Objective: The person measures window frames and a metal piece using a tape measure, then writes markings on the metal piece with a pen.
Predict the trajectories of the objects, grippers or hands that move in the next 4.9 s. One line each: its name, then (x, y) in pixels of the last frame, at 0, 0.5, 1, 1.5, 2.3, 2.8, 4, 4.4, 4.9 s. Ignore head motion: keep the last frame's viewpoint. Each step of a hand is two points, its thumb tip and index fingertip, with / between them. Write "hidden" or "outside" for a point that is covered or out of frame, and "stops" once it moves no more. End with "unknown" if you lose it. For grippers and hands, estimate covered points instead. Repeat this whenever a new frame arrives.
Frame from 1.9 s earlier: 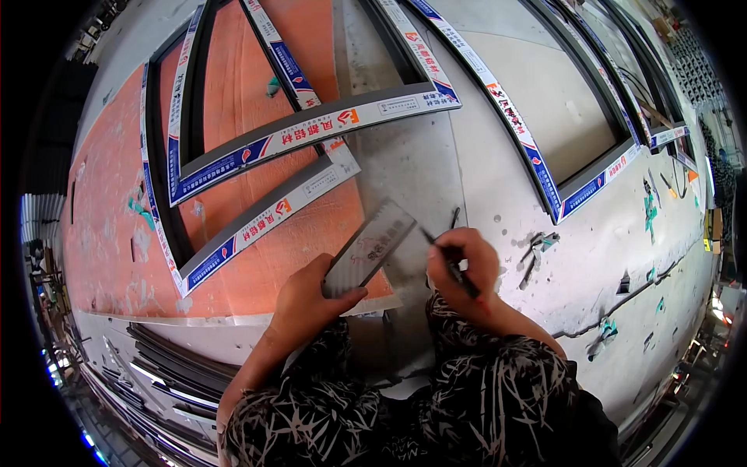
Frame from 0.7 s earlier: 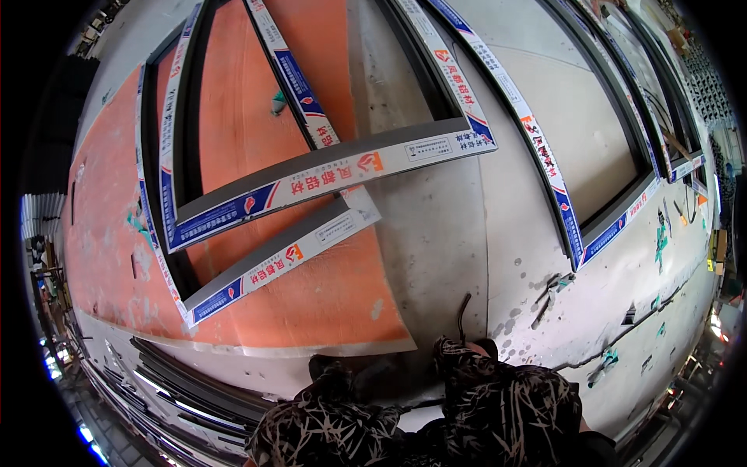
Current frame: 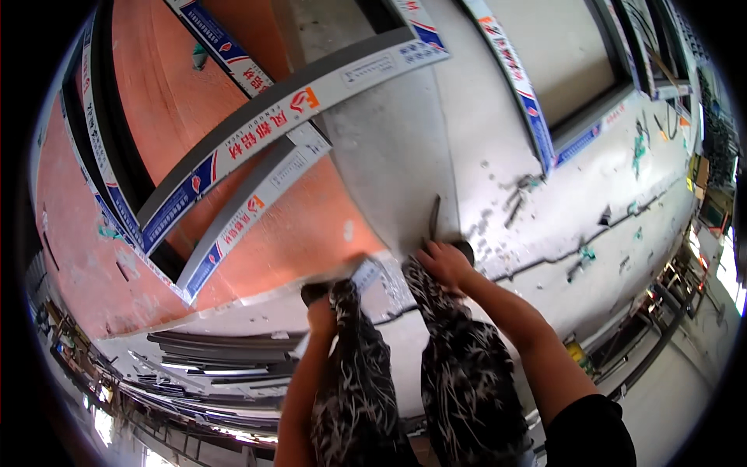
short aluminium profile piece: (356, 284) (354, 422) hidden hidden hidden hidden hidden (692, 61) (684, 61)
black and red pen: hidden hidden hidden hidden hidden hidden (710, 143) (706, 156) (697, 149)
blue and white tape measure: hidden (492, 456) hidden hidden hidden hidden (716, 158) (710, 167) (701, 162)
left hand: (341, 303)/(330, 300) (361, 466)/(315, 448) unknown
right hand: (430, 269)/(419, 252) outside/(492, 431) unknown

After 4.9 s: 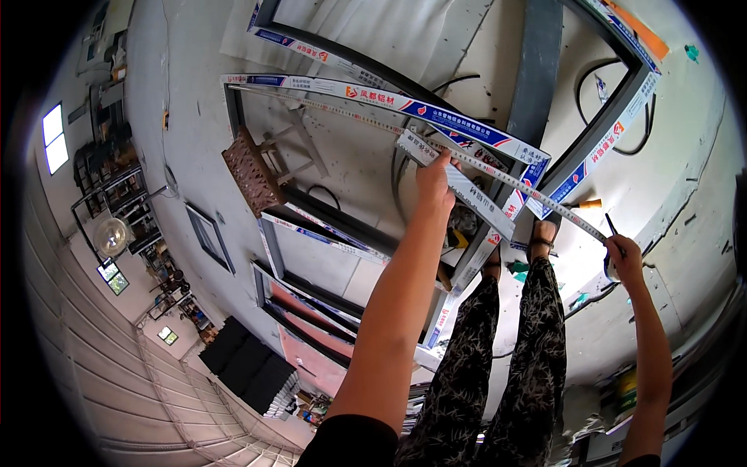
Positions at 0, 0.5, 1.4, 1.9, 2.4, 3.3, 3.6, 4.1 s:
black and red pen: (614, 232) (616, 225) (611, 220) (611, 221) (612, 211) stops
blue and white tape measure: (612, 267) (609, 254) (603, 250) (603, 249) (607, 242) stops
left hand: (447, 148)/(448, 148) (443, 139)/(444, 140) (442, 137)/(441, 136) (444, 134)/(443, 134) stops
right hand: (609, 242)/(609, 247) (608, 230)/(608, 234) (600, 226)/(602, 227) (601, 226)/(603, 228) (607, 220)/(607, 221) stops

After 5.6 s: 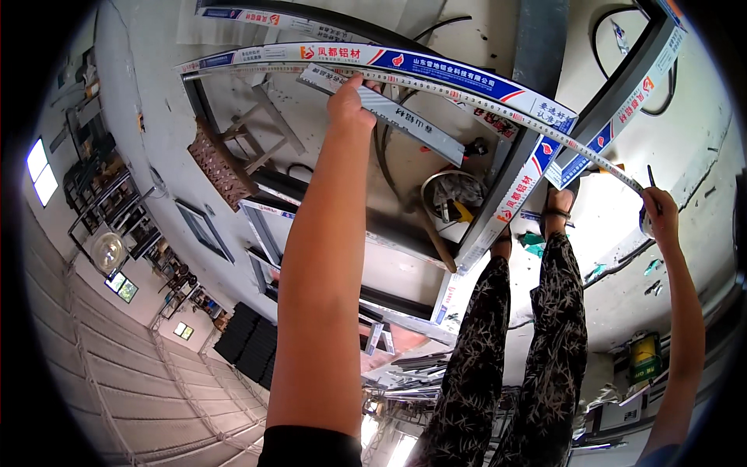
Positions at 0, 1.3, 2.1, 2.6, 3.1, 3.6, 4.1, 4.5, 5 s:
short aluminium profile piece: (385, 111) (363, 111) (360, 115) (361, 114) (366, 156) (358, 298) (383, 290) (382, 255) (376, 239)
black and red pen: (654, 188) (647, 189) (649, 198) (650, 200) (652, 245) (604, 307) (569, 327) (548, 299) (544, 292)
blue and white tape measure: (647, 222) (639, 221) (640, 230) (640, 230) (639, 278) (596, 335) (565, 347) (545, 318) (544, 310)
left hand: (359, 73)/(359, 72) (336, 72)/(337, 73) (335, 75)/(335, 76) (336, 74)/(336, 75) (339, 114)/(337, 111) (334, 272)/(327, 262) (364, 268)/(361, 264) (367, 236)/(362, 229) (361, 220)/(362, 218)
right hand: (646, 194)/(646, 197) (636, 195)/(637, 196) (637, 203)/(638, 205) (637, 203)/(639, 205) (642, 254)/(642, 255) (595, 321)/(596, 325) (561, 333)/(562, 334) (543, 307)/(544, 306) (540, 300)/(542, 300)

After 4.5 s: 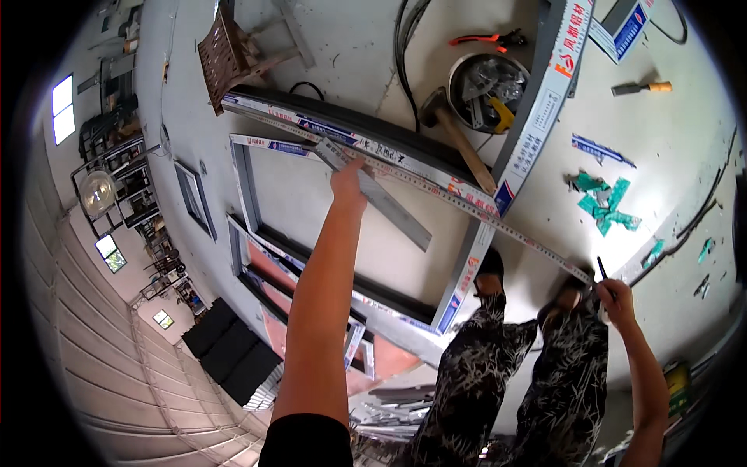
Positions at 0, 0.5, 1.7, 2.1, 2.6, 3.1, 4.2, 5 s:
short aluminium profile piece: (376, 195) (368, 171) (344, 158) (340, 160) (341, 165) (493, 147) (464, 129) (425, 209)
black and red pen: (606, 278) (601, 266) (587, 253) (591, 250) (590, 247) (593, 246) (600, 238) (588, 280)
blue and white tape measure: (602, 307) (601, 294) (581, 278) (585, 274) (585, 272) (587, 271) (592, 267) (578, 308)
left hand: (360, 158)/(355, 154) (356, 139)/(358, 141) (339, 123)/(339, 123) (338, 121)/(338, 123) (346, 122)/(346, 129) (492, 178)/(489, 161) (468, 172)/(460, 159) (431, 198)/(433, 185)
right hand: (599, 289)/(600, 290) (596, 280)/(597, 281) (576, 256)/(576, 254) (579, 253)/(580, 253) (579, 250)/(579, 249) (581, 249)/(581, 247) (591, 246)/(592, 245) (568, 281)/(565, 277)

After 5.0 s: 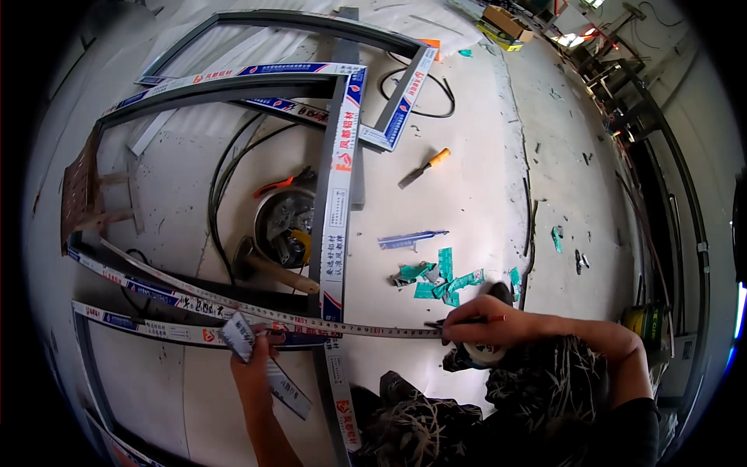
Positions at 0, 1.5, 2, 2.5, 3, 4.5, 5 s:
short aluminium profile piece: (268, 369) (541, 181) (486, 191) (475, 183) stops
black and red pen: (467, 321) (539, 184) (569, 158) (508, 116) hidden hidden (501, 88)
blue and white tape measure: (481, 350) (546, 201) (566, 167) (521, 126) (525, 133) (504, 105) (497, 100)
left hand: (263, 337)/(262, 328) (575, 168)/(567, 151) (514, 180)/(503, 158) (434, 45)/(442, 58) (352, 34)/(359, 41) (341, 30)/(343, 37) (341, 26)/(340, 35)
right hand: (447, 336)/(444, 341) (528, 176)/(522, 184) (558, 149)/(552, 157) (508, 110)/(504, 120) (516, 123)/(517, 128) (496, 93)/(497, 99) (494, 94)/(495, 93)

